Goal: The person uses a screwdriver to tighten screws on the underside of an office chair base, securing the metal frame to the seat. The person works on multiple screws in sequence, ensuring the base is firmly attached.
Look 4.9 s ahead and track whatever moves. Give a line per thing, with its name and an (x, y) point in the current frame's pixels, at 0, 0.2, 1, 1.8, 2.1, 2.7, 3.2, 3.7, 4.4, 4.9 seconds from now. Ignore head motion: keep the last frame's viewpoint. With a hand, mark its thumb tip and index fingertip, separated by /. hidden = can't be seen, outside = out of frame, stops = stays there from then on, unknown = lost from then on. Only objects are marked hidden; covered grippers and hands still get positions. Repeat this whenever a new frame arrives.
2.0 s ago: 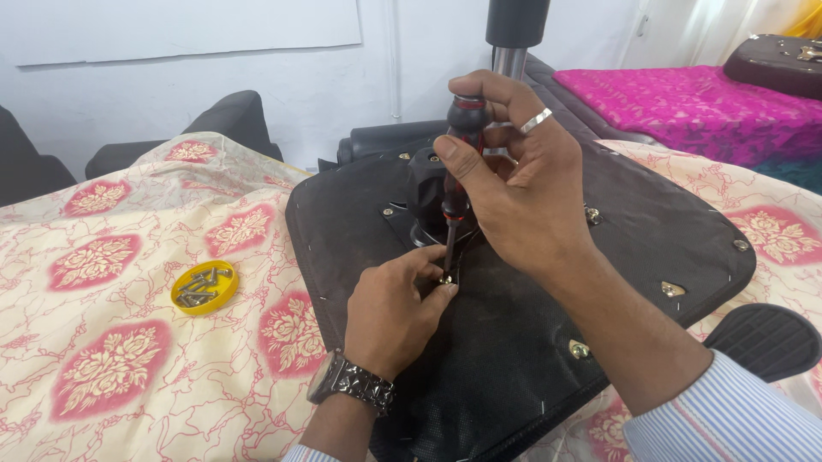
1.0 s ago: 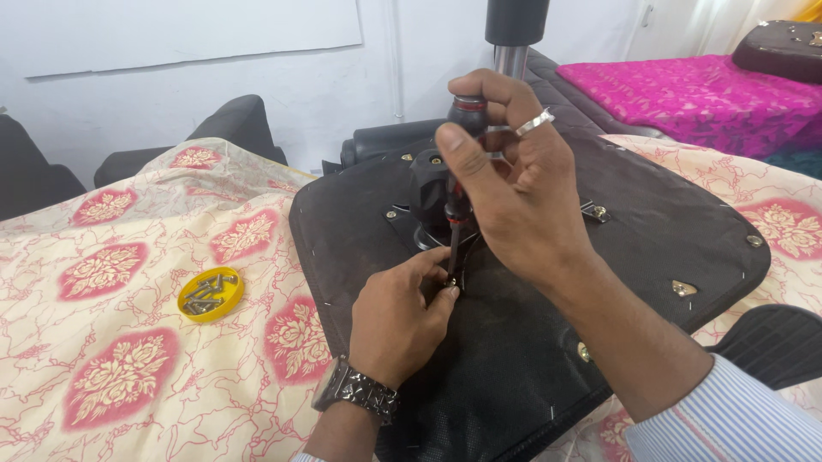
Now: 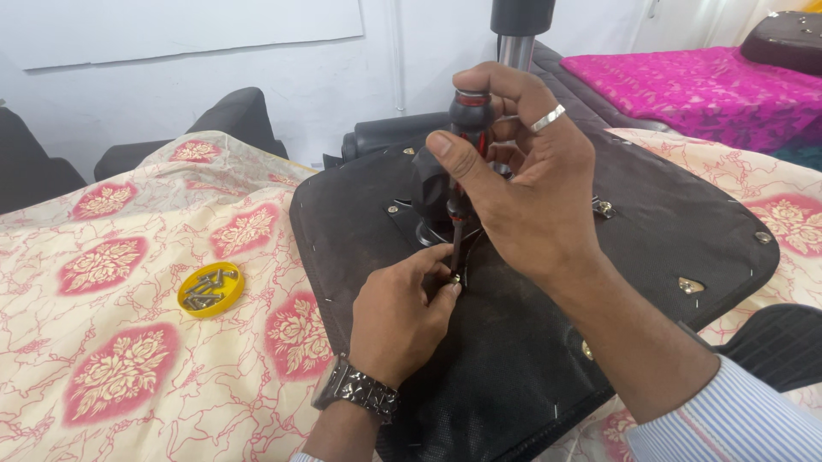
black and red screwdriver: (462, 177) (462, 169) (459, 169) (466, 176) (471, 177) (460, 174) (463, 179) (445, 179) (458, 169) (553, 176)
small metal screw: (455, 278) (454, 275) (455, 276) (457, 278) (460, 276) (450, 274) (452, 274) (452, 276) (453, 277) (405, 251)
left hand: (455, 286)/(452, 246) (454, 285)/(453, 246) (457, 284)/(457, 255) (459, 282)/(457, 267) (461, 285)/(456, 262) (456, 283)/(451, 273) (456, 285)/(450, 257) (462, 285)/(453, 263) (456, 279)/(452, 255) (413, 250)/(401, 236)
right hand: (437, 139)/(458, 83) (471, 130)/(469, 84) (462, 133)/(457, 80) (452, 144)/(473, 77) (454, 145)/(476, 82) (432, 158)/(458, 84) (433, 151)/(458, 78) (423, 175)/(430, 80) (454, 136)/(460, 60) (562, 109)/(572, 72)

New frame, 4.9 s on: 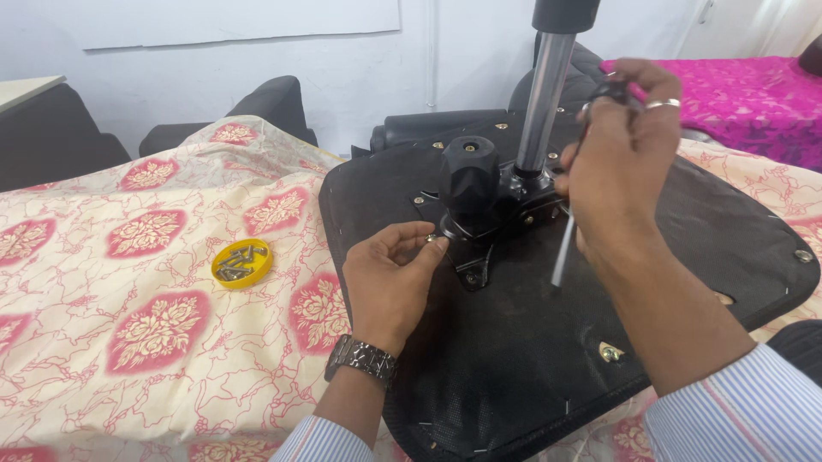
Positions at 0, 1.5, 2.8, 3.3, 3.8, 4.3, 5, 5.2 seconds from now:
black and red screwdriver: (587, 173) (498, 254) (510, 267) (509, 265) stops
left hand: (441, 238)/(429, 225) (452, 244)/(448, 233) (258, 250)/(243, 240) (262, 256)/(248, 245) (321, 243)/(317, 232) (464, 232)/(450, 226) (453, 235)/(434, 198) (454, 236)/(436, 197)
right hand: (601, 105)/(615, 68) (463, 263)/(487, 237) (471, 275)/(498, 245) stops

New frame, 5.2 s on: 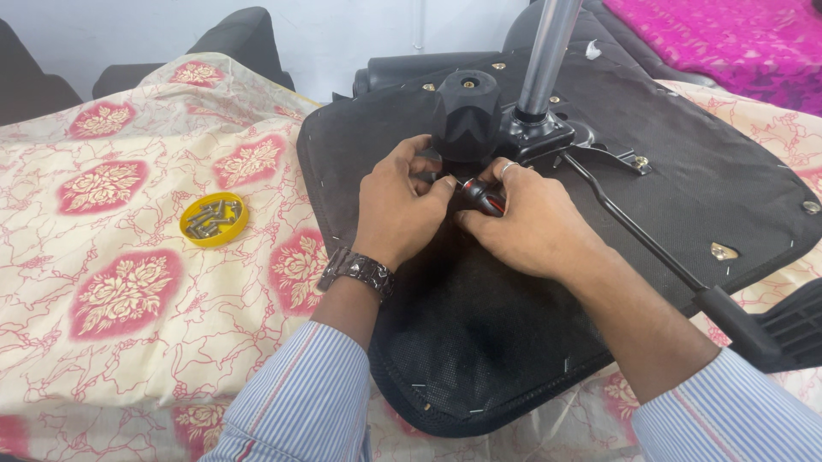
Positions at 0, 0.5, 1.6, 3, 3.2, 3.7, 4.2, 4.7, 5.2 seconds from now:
black and red screwdriver: (502, 209) (571, 192) (502, 176) (305, 216) (306, 238) (286, 255) (284, 266) (387, 157) (428, 118)
black office chair seat with metal mechanism: (536, 196) (536, 196) (536, 196) (540, 204) (535, 189) (555, 182) (551, 184) (542, 191) (542, 191)
left hand: (448, 180)/(428, 137) (432, 176)/(426, 142) (511, 186)/(508, 195) (355, 202)/(320, 229) (353, 212)/(344, 249) (339, 234)/(326, 264) (341, 259)/(335, 280) (399, 133)/(407, 173) (439, 108)/(444, 115)
right hand: (463, 220)/(488, 188) (529, 115)/(548, 117) (515, 109)/(516, 109) (539, 2)/(536, 35) outside/(545, 29) (537, 15)/(566, 37) (534, 30)/(562, 49) (496, 77)/(555, 5) (442, 184)/(432, 172)

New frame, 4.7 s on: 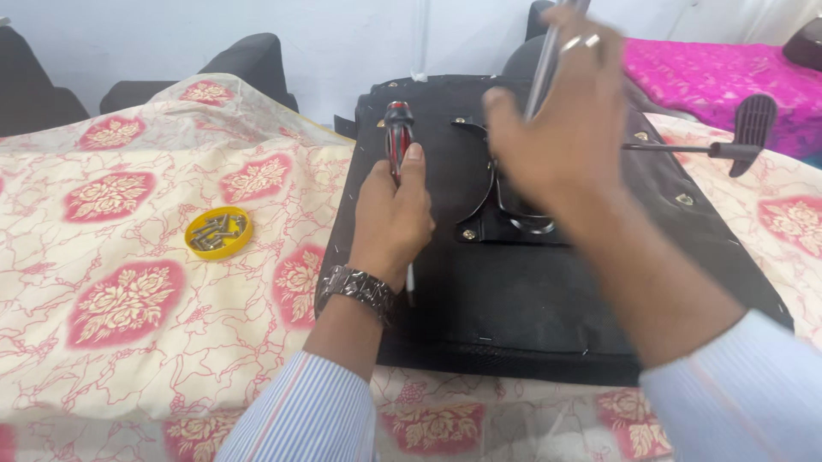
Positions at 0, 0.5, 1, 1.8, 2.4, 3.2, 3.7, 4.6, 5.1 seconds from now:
black and red screwdriver: (402, 173) (443, 138) (447, 114) (467, 131) (491, 136) (495, 131) (501, 137) (525, 131) (531, 129)
left hand: (415, 151)/(420, 189) (455, 129)/(458, 135) (466, 106)/(455, 101) (494, 129)/(479, 123) (511, 149)/(505, 126) (513, 151)/(508, 130) (518, 166)/(504, 129) (508, 219)/(499, 186) (490, 233)/(480, 222)
right hand: (507, 102)/(563, 40) (455, 200)/(445, 188) (521, 223)/(494, 190) (516, 232)/(495, 208) (507, 233)/(493, 205) (504, 232)/(491, 202) (499, 234)/(484, 214) (504, 99)/(551, 41) (538, 109)/(565, 76)

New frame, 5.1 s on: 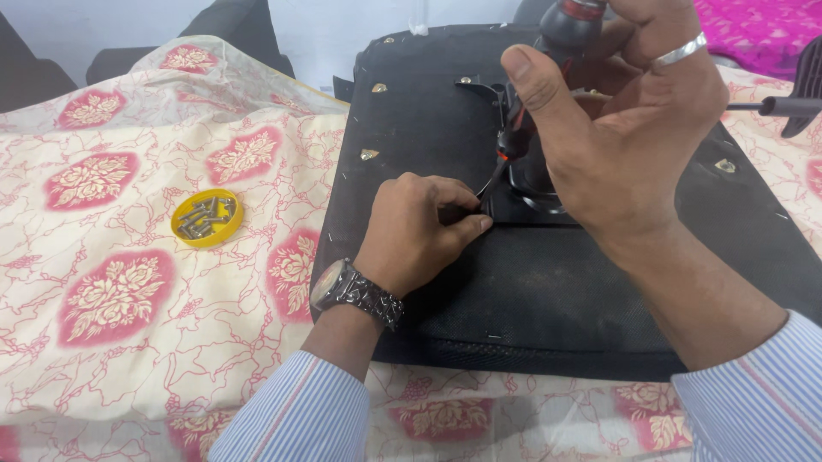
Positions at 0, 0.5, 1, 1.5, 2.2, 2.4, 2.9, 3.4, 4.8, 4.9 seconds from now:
black and red screwdriver: (529, 103) (536, 99) (501, 102) (514, 100) (514, 103) (515, 105) (515, 105) (510, 102) (517, 91) (516, 95)
right hand: (538, 78)/(571, 34) (550, 60)/(564, 2) (487, 54)/outside (493, 55)/(530, 6) (528, 19)/(534, 23) (516, 32)/(536, 54) (507, 51)/(532, 11) (523, 37)/(521, 25) (520, 24)/outside (517, 31)/outside

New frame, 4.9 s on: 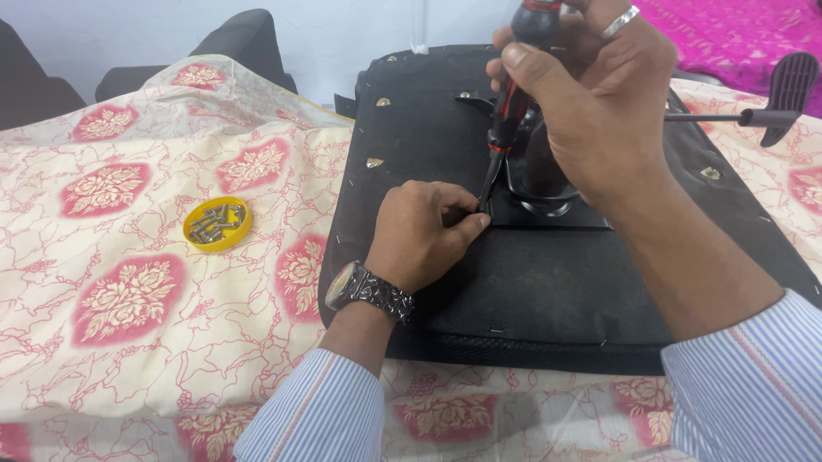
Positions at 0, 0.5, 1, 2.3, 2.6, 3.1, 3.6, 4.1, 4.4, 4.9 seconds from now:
right hand: (511, 45)/(518, 9) (503, 34)/(506, 28) (505, 44)/(517, 44) (515, 37)/outside (493, 44)/outside (480, 53)/outside (481, 48)/outside (478, 43)/outside (513, 42)/outside (524, 35)/outside

